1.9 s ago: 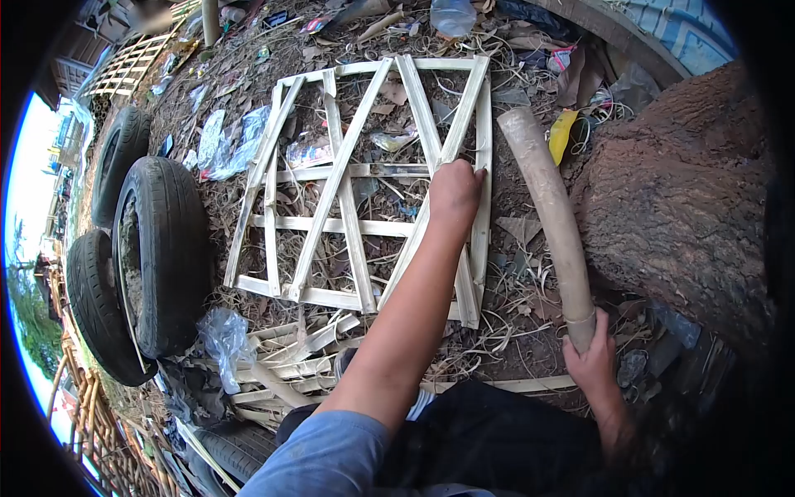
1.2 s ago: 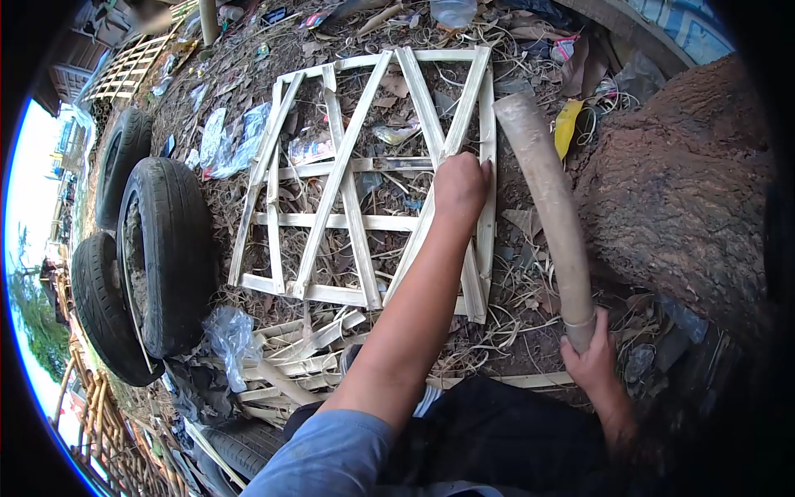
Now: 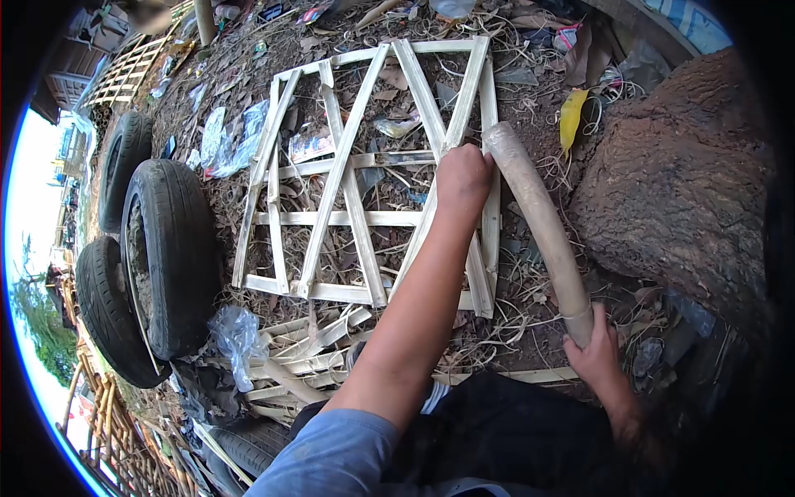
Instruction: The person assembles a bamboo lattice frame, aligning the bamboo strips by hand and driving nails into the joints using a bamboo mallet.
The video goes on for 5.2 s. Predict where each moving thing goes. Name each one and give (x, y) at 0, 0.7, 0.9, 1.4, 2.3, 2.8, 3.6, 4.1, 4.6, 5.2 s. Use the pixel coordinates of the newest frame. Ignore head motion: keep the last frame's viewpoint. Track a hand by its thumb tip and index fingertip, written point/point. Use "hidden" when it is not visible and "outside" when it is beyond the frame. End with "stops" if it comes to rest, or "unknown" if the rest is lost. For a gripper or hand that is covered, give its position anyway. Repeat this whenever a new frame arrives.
thick bamboo mallet: (549, 232) (543, 231) (556, 220) (551, 235) (551, 229) (551, 236) (569, 213) (550, 223) (553, 221) (543, 225)
left hand: (491, 155)/(474, 166) (490, 155)/(470, 168) (488, 157)/(470, 169) (491, 156)/(474, 171) (489, 155)/(471, 167) (490, 156)/(472, 168) (489, 155)/(470, 168) (490, 165)/(470, 169) (488, 168)/(414, 137) (464, 167)/(415, 138)

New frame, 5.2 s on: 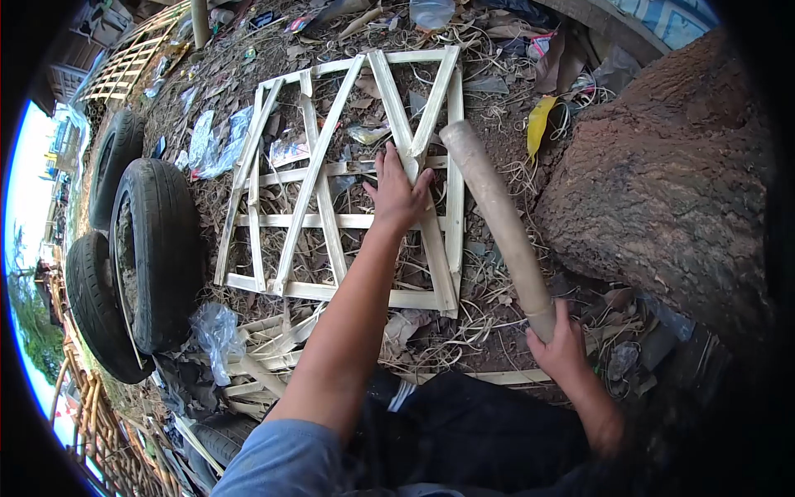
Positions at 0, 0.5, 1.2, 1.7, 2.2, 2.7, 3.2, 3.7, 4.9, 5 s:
thick bamboo mallet: (507, 229) (500, 233) (489, 238) (492, 233) (494, 232) (491, 223) (509, 208) (484, 209) (488, 224) (521, 186)
right hand: (532, 332)/(551, 299) (520, 337)/(539, 307) (499, 334)/(526, 306) (488, 329)/(513, 306) (487, 329)/(514, 304) (487, 328)/(512, 305) (497, 322)/(527, 294) (488, 327)/(514, 297) stops

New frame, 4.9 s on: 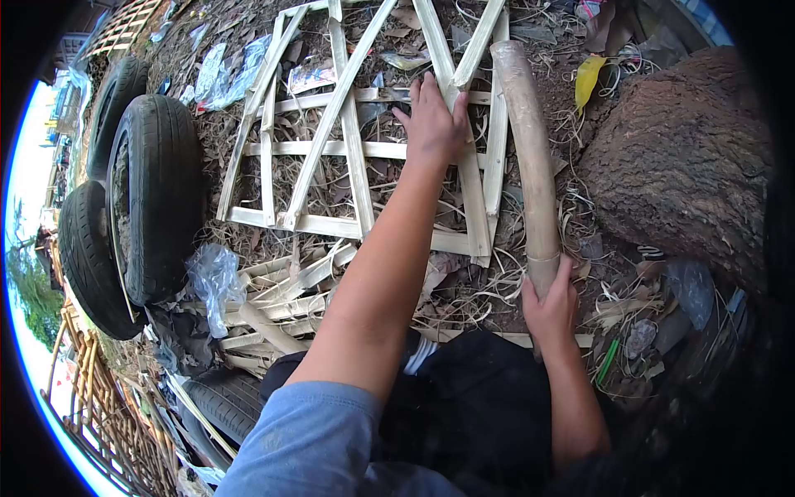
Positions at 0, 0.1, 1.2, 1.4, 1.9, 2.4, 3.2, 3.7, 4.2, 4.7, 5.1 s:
thick bamboo mallet: (537, 166) (575, 133) (605, 146) (557, 180) (542, 183) (539, 172) (576, 153) (569, 160) (584, 163) (559, 230) (567, 229)
right hand: (530, 282)/(561, 255) (528, 279)/(558, 251) (550, 293)/(584, 266) (545, 302)/(576, 276) (545, 293)/(577, 267) (537, 285)/(567, 257) (546, 286)/(578, 262) (548, 283)/(577, 259) (557, 284)/(586, 262) (585, 348)/(604, 315) (574, 352)/(598, 320)

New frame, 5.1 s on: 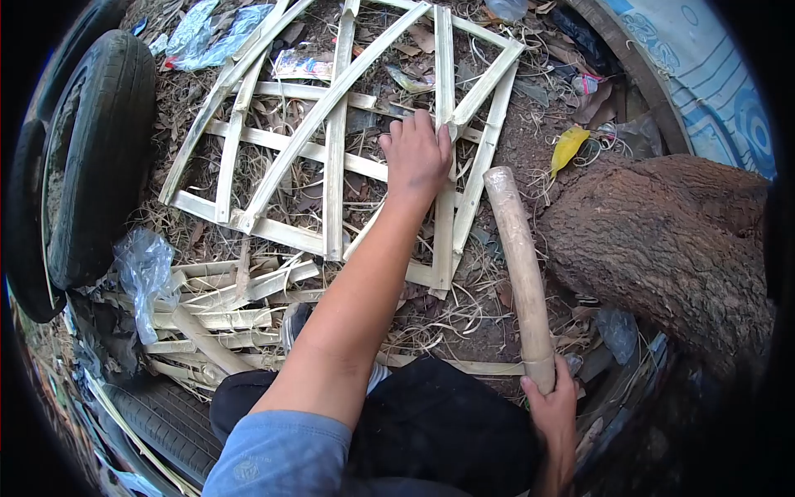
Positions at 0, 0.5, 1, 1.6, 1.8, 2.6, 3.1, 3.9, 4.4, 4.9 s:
thick bamboo mallet: (527, 276) (533, 254) (531, 244) (537, 240) (532, 242) (541, 236) (537, 235) (530, 229) stops
left hand: (443, 129)/(428, 129) (446, 130)/(428, 128) (447, 129)/(428, 116) (451, 130)/(426, 116) (452, 130)/(427, 117) (444, 126)/(412, 113) (443, 125)/(407, 110) (329, 87)/(342, 60) (279, 92)/(291, 81) (273, 88)/(292, 78)
right hand: (527, 380)/(547, 354) (530, 359)/(551, 333) (526, 343)/(546, 319) (523, 346)/(546, 322) (521, 345)/(545, 322) (530, 342)/(550, 319) (527, 342)/(546, 318) (520, 331)/(541, 308) (520, 323)/(539, 305) (519, 324)/(540, 305)

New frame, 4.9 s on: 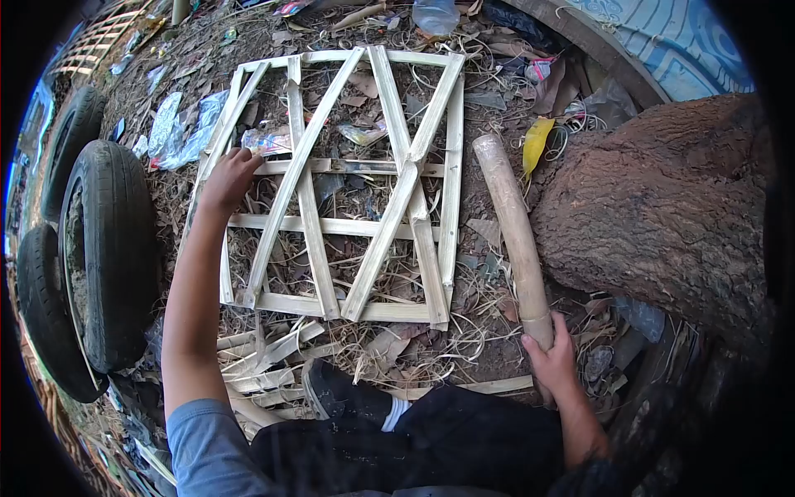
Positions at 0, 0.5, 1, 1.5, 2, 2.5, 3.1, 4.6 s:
thick bamboo mallet: (519, 237) (500, 241) (502, 242) (497, 239) (500, 245) (507, 237) (514, 258) (512, 262)
left hand: (246, 173)/(260, 160) (415, 195)/(394, 150) (402, 179)/(372, 149) (397, 179)/(372, 153) (398, 185)/(385, 158) stops
right hand: (524, 338)/(544, 313) (513, 342)/(535, 314) (511, 340)/(534, 311) (507, 341)/(530, 311) (509, 340)/(532, 311) (511, 342)/(537, 311) (536, 365)/(554, 332) (532, 362)/(546, 332)

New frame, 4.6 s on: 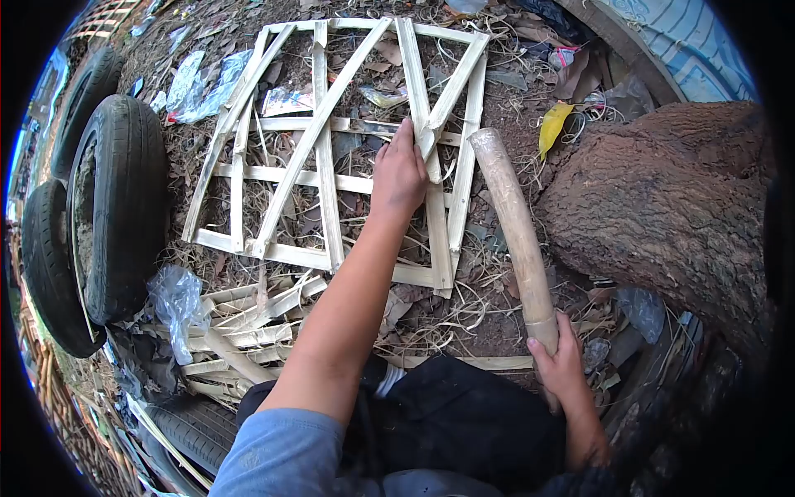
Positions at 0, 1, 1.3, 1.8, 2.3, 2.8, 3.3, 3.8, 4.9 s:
thick bamboo mallet: (520, 236) (514, 239) (511, 229) (521, 239) (529, 205) (519, 208) (513, 205) (523, 192) (516, 202)
right hand: (532, 339)/(548, 310) (526, 338)/(544, 311) (527, 328)/(544, 301) (534, 338)/(548, 310) (532, 310)/(549, 282) (527, 307)/(547, 277) (517, 309)/(540, 280) (509, 309)/(535, 280) (510, 311)/(539, 280)

